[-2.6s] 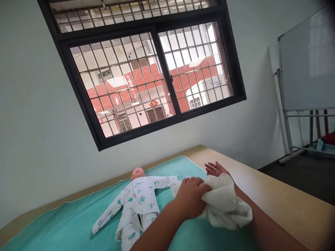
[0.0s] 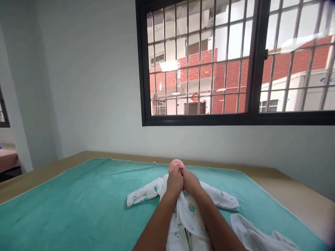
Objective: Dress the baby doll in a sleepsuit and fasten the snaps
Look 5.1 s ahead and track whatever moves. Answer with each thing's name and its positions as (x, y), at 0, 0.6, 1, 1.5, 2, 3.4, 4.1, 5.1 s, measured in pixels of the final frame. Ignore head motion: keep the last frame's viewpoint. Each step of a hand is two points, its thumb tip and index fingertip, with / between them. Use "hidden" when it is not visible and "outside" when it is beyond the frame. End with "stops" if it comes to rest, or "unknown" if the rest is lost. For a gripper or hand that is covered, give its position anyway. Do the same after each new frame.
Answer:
left hand: (180, 169)/(185, 169) (177, 172)/(179, 173) (178, 173)/(181, 177) (178, 173)/(180, 176) stops

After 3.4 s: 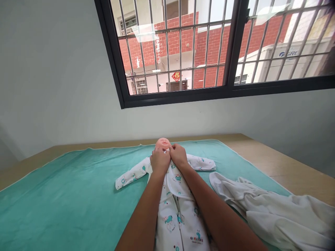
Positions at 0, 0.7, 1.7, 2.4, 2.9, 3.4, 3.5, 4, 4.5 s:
right hand: (171, 147)/(170, 150) (169, 146)/(168, 148) (169, 149)/(169, 151) (168, 148)/(168, 151) (167, 148)/(168, 151) (168, 147)/(168, 152) (164, 152)/(167, 154) (167, 151)/(166, 152) (169, 149)/(171, 150)

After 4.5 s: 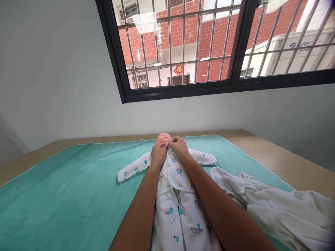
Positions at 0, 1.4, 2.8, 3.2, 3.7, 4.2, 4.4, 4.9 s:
left hand: (168, 145)/(170, 145) (160, 146)/(163, 143) unknown
right hand: (171, 144)/(172, 144) (167, 147)/(166, 149) (169, 145)/(167, 145) (167, 145)/(167, 147) (169, 143)/(169, 142) (169, 144)/(169, 142) (169, 144)/(169, 143) (170, 146)/(169, 145)

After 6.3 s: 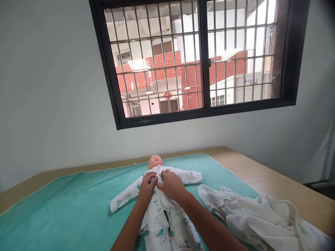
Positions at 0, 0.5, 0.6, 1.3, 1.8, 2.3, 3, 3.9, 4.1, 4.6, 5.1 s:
left hand: (156, 177)/(158, 179) (159, 176)/(162, 177) (159, 177)/(162, 176) (158, 176)/(163, 176) (159, 179)/(161, 180) (160, 187)/(165, 185) (156, 190)/(159, 188) (163, 185)/(158, 186) (162, 184)/(158, 187) (165, 184)/(157, 186) (164, 189)/(157, 186)
right hand: (159, 181)/(161, 180) (163, 176)/(164, 180) (164, 176)/(164, 180) (163, 177)/(163, 181) (168, 175)/(169, 178) (172, 178)/(172, 174) (163, 197)/(165, 193) (165, 187)/(165, 191) (164, 184)/(164, 190) (164, 193)/(165, 192) (168, 189)/(170, 191)

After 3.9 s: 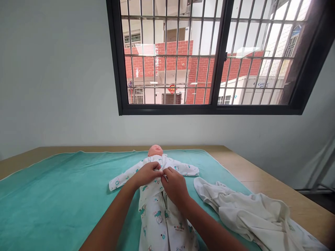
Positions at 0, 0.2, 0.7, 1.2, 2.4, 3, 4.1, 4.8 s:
left hand: (163, 172)/(157, 173) (162, 171)/(157, 173) (165, 172)/(157, 173) (163, 176)/(156, 173) (165, 173)/(156, 174) (162, 171)/(158, 176) (159, 172)/(164, 166) (162, 174)/(166, 175)

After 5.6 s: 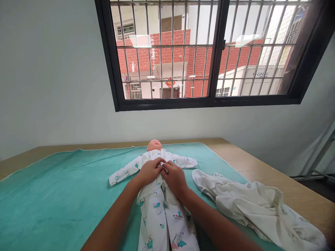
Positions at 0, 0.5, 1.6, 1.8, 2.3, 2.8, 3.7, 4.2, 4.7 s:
left hand: (162, 166)/(167, 163) (162, 165)/(167, 162) (163, 164)/(168, 163) (163, 164)/(168, 163) (162, 166)/(168, 162) (163, 170)/(169, 162) (130, 167)/(133, 162) (134, 162)/(140, 156) (145, 161)/(146, 158)
right hand: (165, 169)/(162, 171) (164, 169)/(161, 171) (165, 168)/(163, 172) (166, 168)/(164, 172) (166, 168)/(164, 173) (166, 167)/(165, 170) (197, 165)/(193, 161) (173, 166)/(167, 161) (174, 164)/(170, 161)

